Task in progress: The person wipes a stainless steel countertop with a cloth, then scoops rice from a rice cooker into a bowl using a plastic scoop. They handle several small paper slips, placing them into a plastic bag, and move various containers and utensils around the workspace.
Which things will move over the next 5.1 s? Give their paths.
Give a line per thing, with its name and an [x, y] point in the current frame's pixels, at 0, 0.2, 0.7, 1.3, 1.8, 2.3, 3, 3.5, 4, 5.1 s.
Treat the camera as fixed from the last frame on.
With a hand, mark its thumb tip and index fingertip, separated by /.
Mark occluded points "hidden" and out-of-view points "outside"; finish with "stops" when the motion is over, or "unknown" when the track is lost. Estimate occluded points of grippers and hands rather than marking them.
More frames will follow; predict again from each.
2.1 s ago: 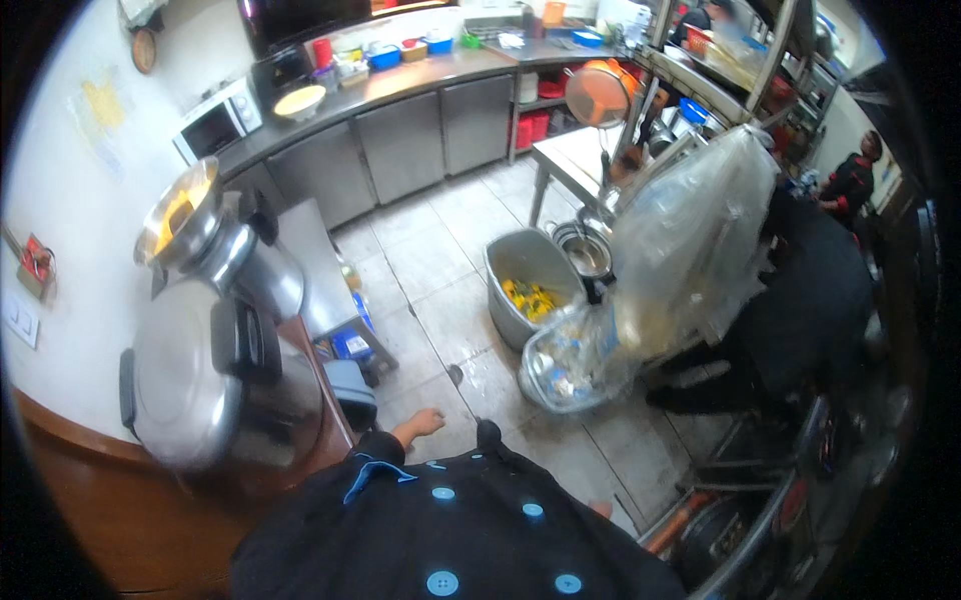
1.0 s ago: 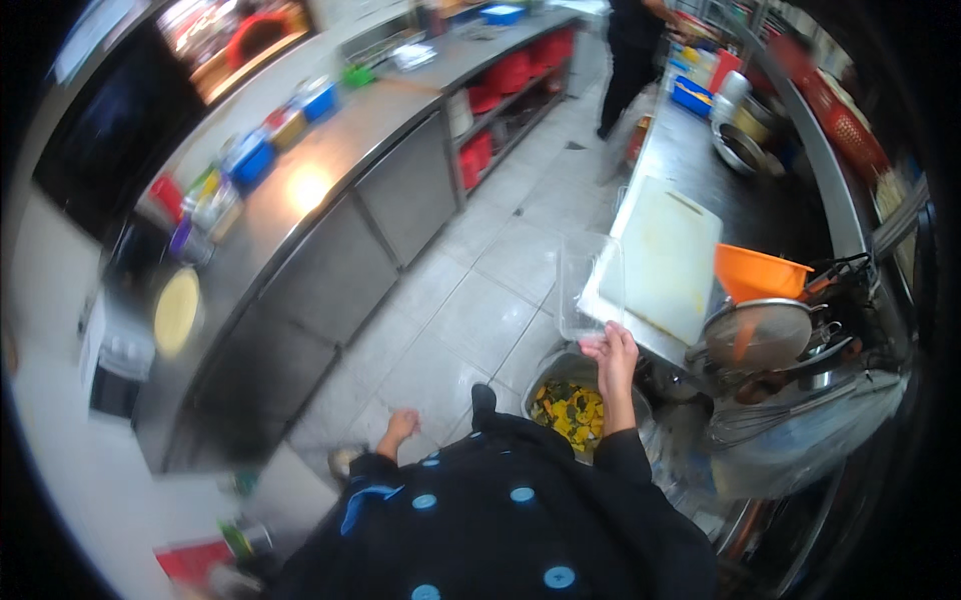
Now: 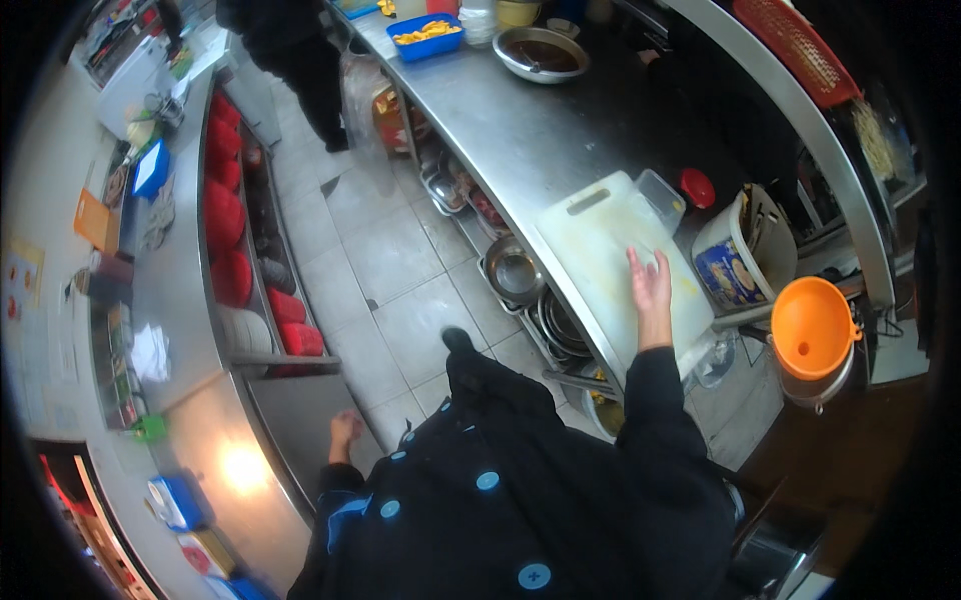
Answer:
gray cleaning cloth: [159, 219] [159, 219] [159, 219] [168, 218] [194, 353] [278, 508] [284, 540] [194, 446] [202, 451] [289, 598]
left hand: [352, 410]/[354, 412] [349, 354]/[351, 348] [336, 371]/[342, 372] [291, 329]/[292, 331] [404, 319]/[409, 311] [456, 354]/[457, 350] [424, 386]/[426, 381] [401, 454]/[402, 454] [414, 454]/[416, 452] [468, 383]/[467, 382]
right hand: [655, 253]/[643, 254] [532, 259]/[525, 262] [292, 183]/[295, 182] [163, 230]/[158, 221] [197, 341]/[187, 363] [317, 511]/[322, 533] [313, 540]/[306, 562] [194, 440]/[182, 450] [218, 472]/[206, 467] outside

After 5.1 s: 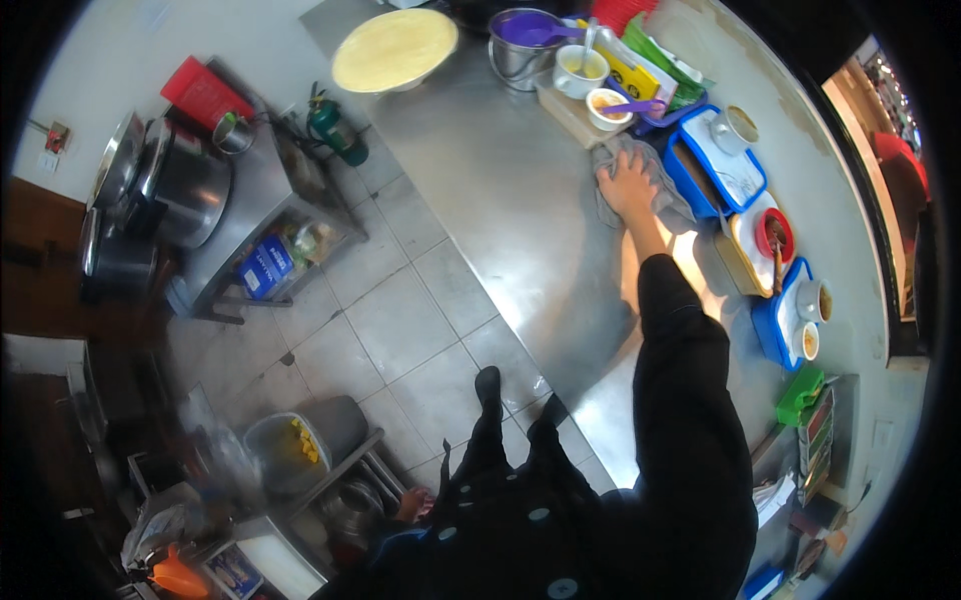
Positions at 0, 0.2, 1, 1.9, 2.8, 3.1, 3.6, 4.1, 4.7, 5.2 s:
gray cleaning cloth: [637, 180] [559, 187] [715, 505] [750, 486] [806, 499] [780, 503] [793, 534] [683, 321] [710, 453] [731, 598]
stack of paper slips on a spike: [773, 496] [773, 496] [773, 496] [774, 438] [809, 364] stops
left hand: [431, 496]/[432, 493] [437, 493]/[438, 486] [705, 284]/[713, 274] [792, 433]/[782, 430] [793, 368]/[807, 335] [749, 416]/[746, 400] [733, 425]/[735, 406] [645, 306]/[653, 263] [678, 430]/[701, 417] [733, 536]/[767, 512]
right hand: [600, 174]/[619, 156] [518, 167]/[540, 151] [656, 478]/[686, 466] [669, 446]/[700, 423] [761, 472]/[777, 460] [733, 451]/[743, 434] [721, 484]/[747, 463] [656, 461]/[677, 442] [651, 511]/[670, 500] [643, 583]/[657, 581]

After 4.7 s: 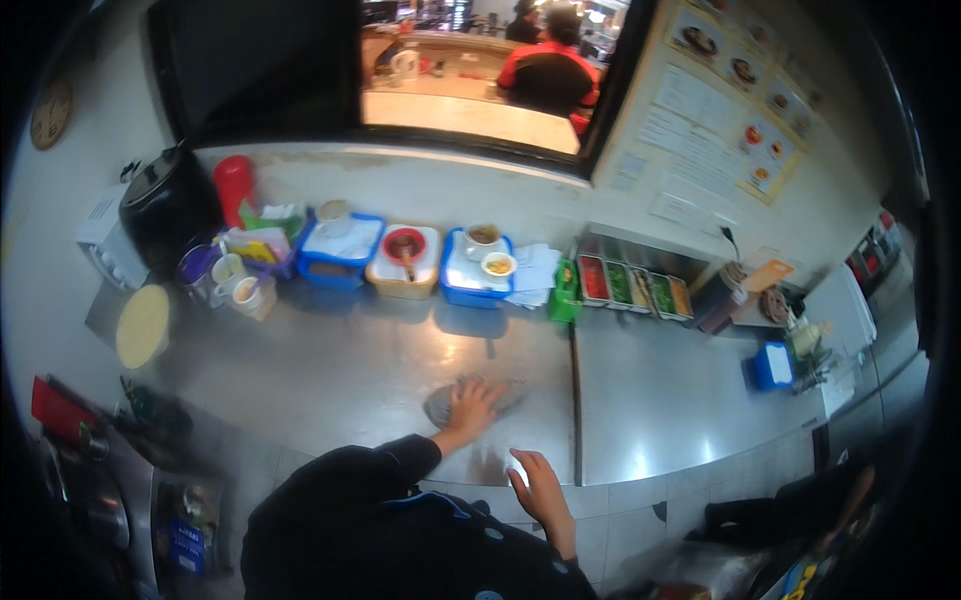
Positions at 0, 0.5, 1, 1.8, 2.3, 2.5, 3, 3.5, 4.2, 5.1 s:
gray cleaning cloth: [471, 402] [640, 433] [636, 428] [636, 430] [633, 422] [643, 404] [633, 423] stops
stack of paper slips on a spike: [533, 274] [533, 274] [533, 274] [533, 274] [533, 274] [533, 274] [533, 274] [533, 274] [537, 273] [556, 381]
white paper slip: hidden hidden hidden hidden hidden hidden hidden [605, 189] [516, 223] [530, 353]
tinted sliding window pane: [270, 63] [270, 63] [270, 63] [327, 39] [462, 38] [374, 120] stops
left hand: [496, 411]/[501, 387] [637, 407]/[638, 366] [415, 144]/[393, 137] [402, 110]/[380, 105] [540, 154]/[542, 133] outside unknown
right hand: [510, 472]/[513, 453] [628, 507]/[638, 493] [604, 413]/[631, 401] [614, 429]/[635, 408] [611, 419]/[630, 403] [611, 414]/[633, 398] [610, 412]/[631, 396] [610, 416]/[629, 403] [530, 262]/[534, 255] [568, 370]/[560, 359]

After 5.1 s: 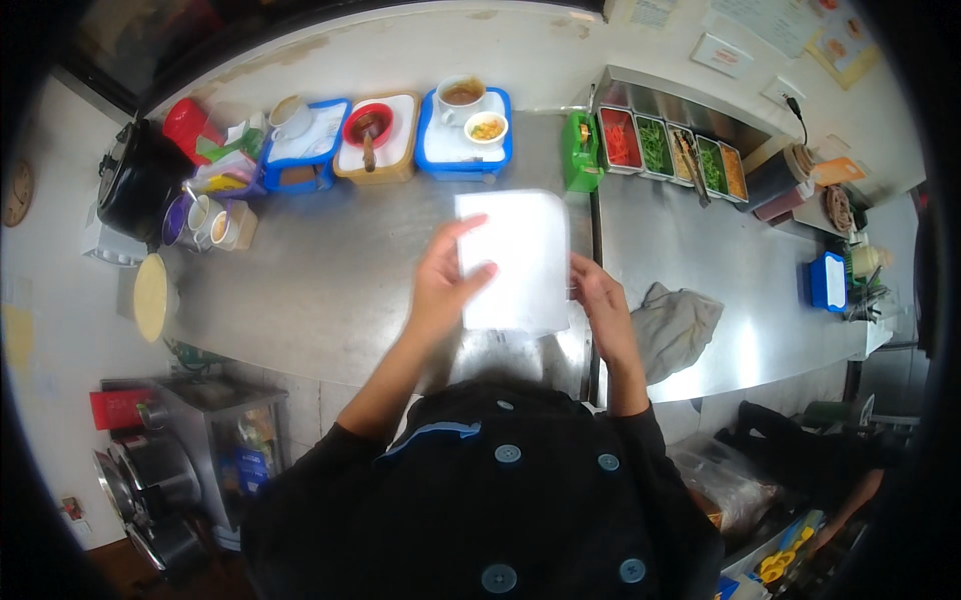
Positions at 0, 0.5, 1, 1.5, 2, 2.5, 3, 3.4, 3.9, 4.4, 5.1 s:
stack of paper slips on a spike: [553, 294] [522, 286] [520, 286] [521, 287] [485, 285] [464, 281] stops
white paper slip: [512, 259] [428, 272] [409, 277] [417, 269] [421, 260] [450, 249] hidden hidden hidden hidden hidden
left hand: [495, 270]/[485, 219] [415, 279]/[395, 249] [471, 282]/[453, 258] [458, 282]/[444, 253] [446, 291]/[429, 265] [431, 286]/[425, 259] [570, 359]/[577, 352] [601, 420]/[603, 417] [601, 376]/[599, 375] [601, 387]/[599, 390] [608, 503]/[593, 510]
right hand: [569, 280]/[563, 259] [565, 289]/[568, 277] [549, 285]/[560, 264] [536, 287]/[554, 265] [492, 284]/[491, 271] [453, 279]/[455, 268] [560, 405]/[561, 392] [597, 501]/[599, 496] [596, 571]/[593, 572] [744, 478]/[743, 473] [817, 200]/[821, 189]

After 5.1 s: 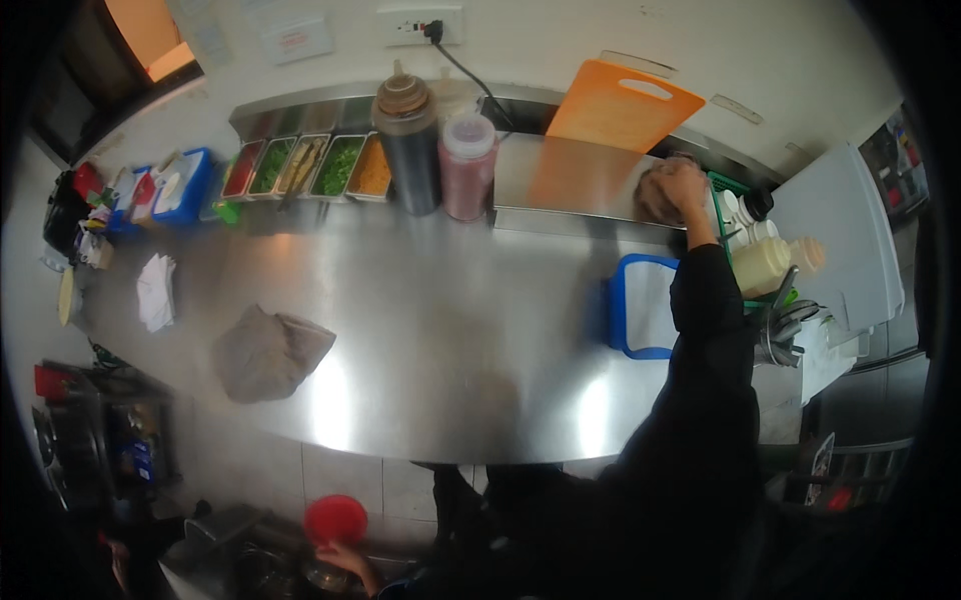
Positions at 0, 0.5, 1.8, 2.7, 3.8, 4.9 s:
red plastic plate: [336, 520] [493, 405] [402, 444] [188, 523] [111, 291] hidden
brown cloth: [665, 192] [457, 450] [458, 501] [373, 493] hidden hidden
left hand: [326, 538]/[318, 541] [430, 440]/[392, 416] [382, 435]/[353, 403] [216, 519]/[209, 499] [163, 478]/[164, 480] unknown
right hand: [650, 182]/[665, 167] [469, 448]/[431, 429] [482, 438]/[459, 431] [220, 462]/[223, 458] [130, 280]/[132, 277] [68, 379]/[71, 379]

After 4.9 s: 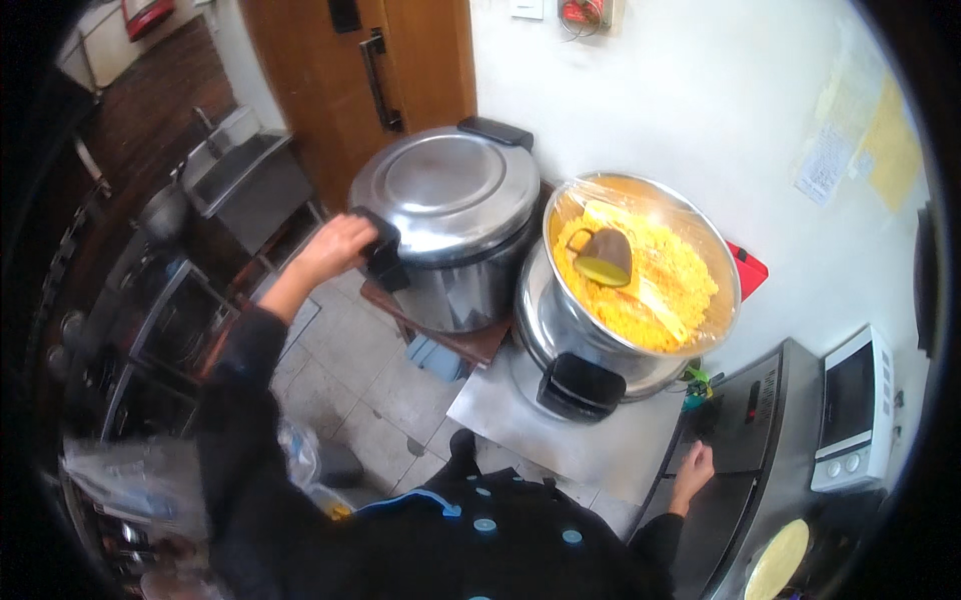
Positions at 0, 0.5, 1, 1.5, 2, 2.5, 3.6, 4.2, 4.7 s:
rice cooker lid: [444, 187] [508, 49] [517, 53] stops
yellow plastic cup: hidden hidden [665, 369] [666, 368] [667, 367] [685, 350] [425, 158] [469, 215] [458, 236]
green plastic rice scoop: hidden hidden [713, 352] [723, 359] [733, 365] [747, 377] [399, 133] [412, 171] [418, 176]
left hand: [354, 253]/[372, 229] outside unknown
right hand: [697, 441]/[692, 452] [734, 391]/[730, 397] [681, 372]/[681, 371] [682, 373]/[682, 373] [682, 383]/[684, 377] [678, 403]/[689, 393] [512, 200]/[519, 207] [484, 250]/[486, 251] [481, 262]/[484, 267]

